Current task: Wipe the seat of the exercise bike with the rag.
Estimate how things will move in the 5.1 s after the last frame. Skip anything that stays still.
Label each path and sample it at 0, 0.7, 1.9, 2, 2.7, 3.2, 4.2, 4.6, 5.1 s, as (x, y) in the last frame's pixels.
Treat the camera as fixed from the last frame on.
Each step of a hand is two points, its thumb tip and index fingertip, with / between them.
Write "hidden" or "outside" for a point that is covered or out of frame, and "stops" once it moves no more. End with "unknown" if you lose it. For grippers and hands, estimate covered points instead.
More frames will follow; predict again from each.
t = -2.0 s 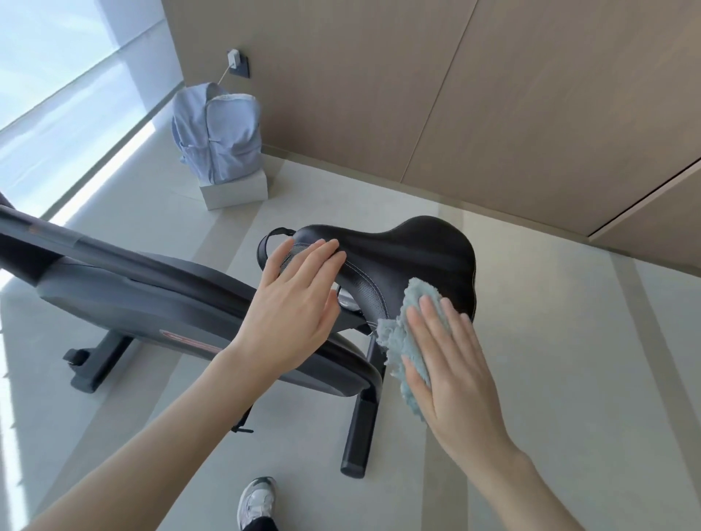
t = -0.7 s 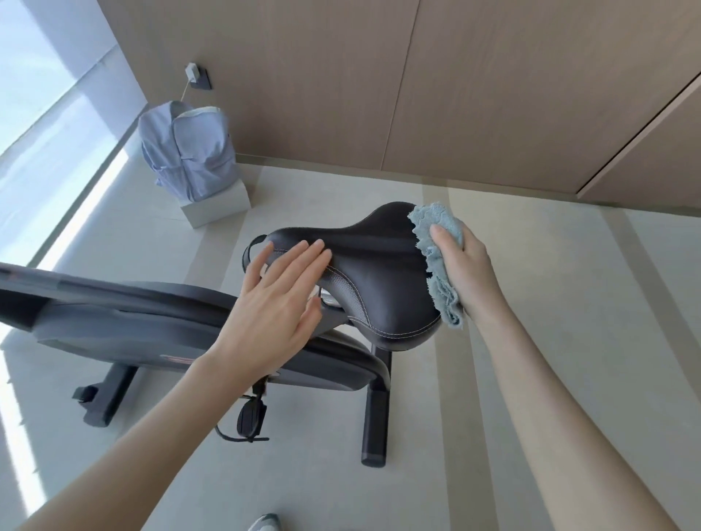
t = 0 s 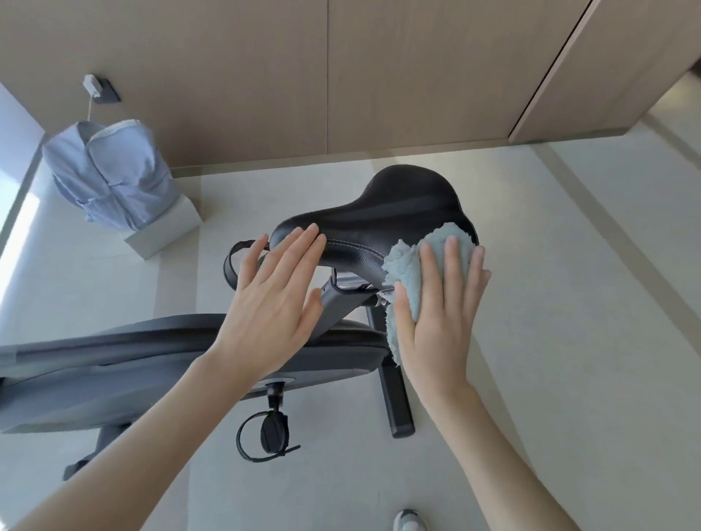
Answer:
light blue-gray rag: (422, 274) (407, 214) (327, 237) (352, 234) (330, 248) (358, 236) (347, 245) (422, 205) (392, 220)
left hand: (316, 283)/(315, 240) (344, 281)/(338, 240) (310, 259)/(304, 234) (327, 254)/(321, 234) (446, 254)/(415, 252) (458, 259)/(431, 256) (461, 247)/(433, 250) (465, 255)/(435, 257) (464, 264)/(436, 265)
right hand: (401, 279)/(422, 248) (387, 163)/(392, 158) (267, 227)/(266, 248) (300, 226)/(276, 233) (279, 258)/(265, 260) (374, 264)/(351, 271) (329, 264)/(277, 271) (447, 210)/(405, 223) (390, 240)/(342, 255)

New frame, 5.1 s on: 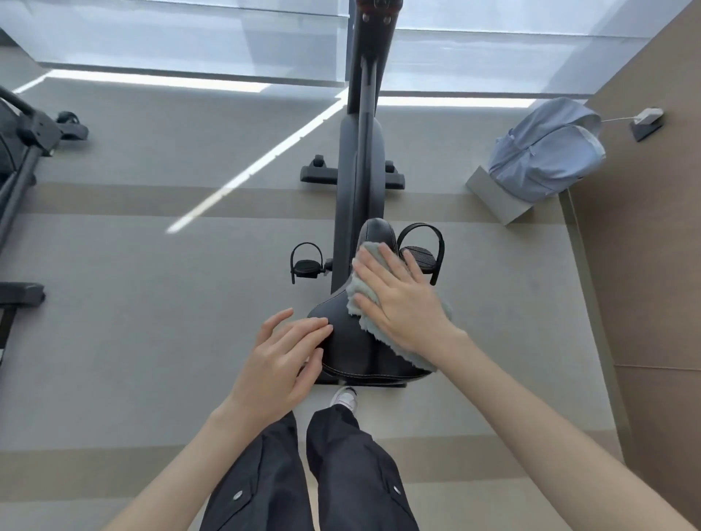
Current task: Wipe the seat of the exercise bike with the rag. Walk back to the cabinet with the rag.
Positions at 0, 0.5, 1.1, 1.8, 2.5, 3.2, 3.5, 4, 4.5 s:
light blue-gray rag: (381, 309) (369, 286) (406, 344) (374, 278) (395, 356) outside hidden hidden hidden
left hand: (318, 342)/(328, 327) (283, 334)/(296, 321) (329, 354)/(336, 328) (329, 348)/(340, 327) (289, 334)/(293, 301) outside unknown
right hand: (354, 294)/(357, 264) (316, 280)/(335, 290) (391, 370)/(384, 329) (344, 273)/(362, 244) (376, 333)/(387, 288) outside unknown

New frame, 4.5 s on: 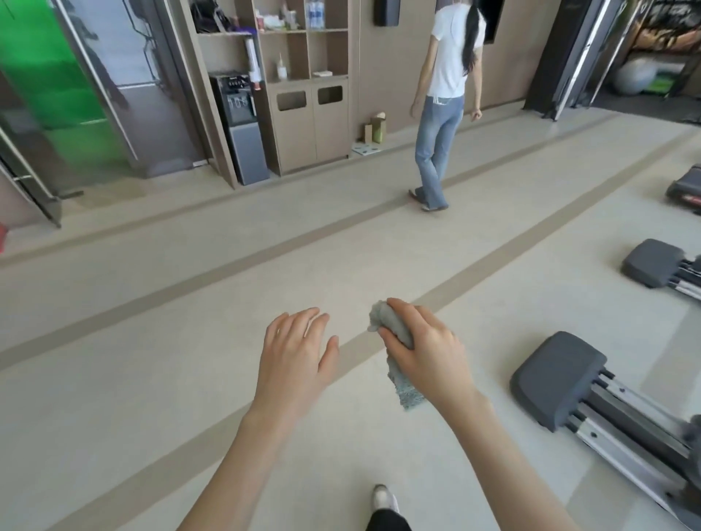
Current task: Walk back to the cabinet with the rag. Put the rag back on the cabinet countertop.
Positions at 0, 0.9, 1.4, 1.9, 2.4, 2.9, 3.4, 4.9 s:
light blue-gray rag: (395, 350) (380, 169) (369, 123) (364, 99) (347, 90) (334, 80) (321, 69) (284, 75)
left hand: (331, 338)/(322, 327) (348, 168)/(341, 172) (346, 120)/(341, 124) (347, 97)/(342, 101) (333, 91)/(330, 91) (321, 83)/(319, 81) (310, 74)/(308, 72) (278, 69)/(276, 71)
right hand: (383, 329)/(386, 303) (371, 160)/(375, 153) (363, 116)/(365, 112) (359, 93)/(362, 90) (343, 86)/(345, 84) (330, 76)/(331, 75) (318, 66)/(318, 65) (282, 74)/(282, 73)

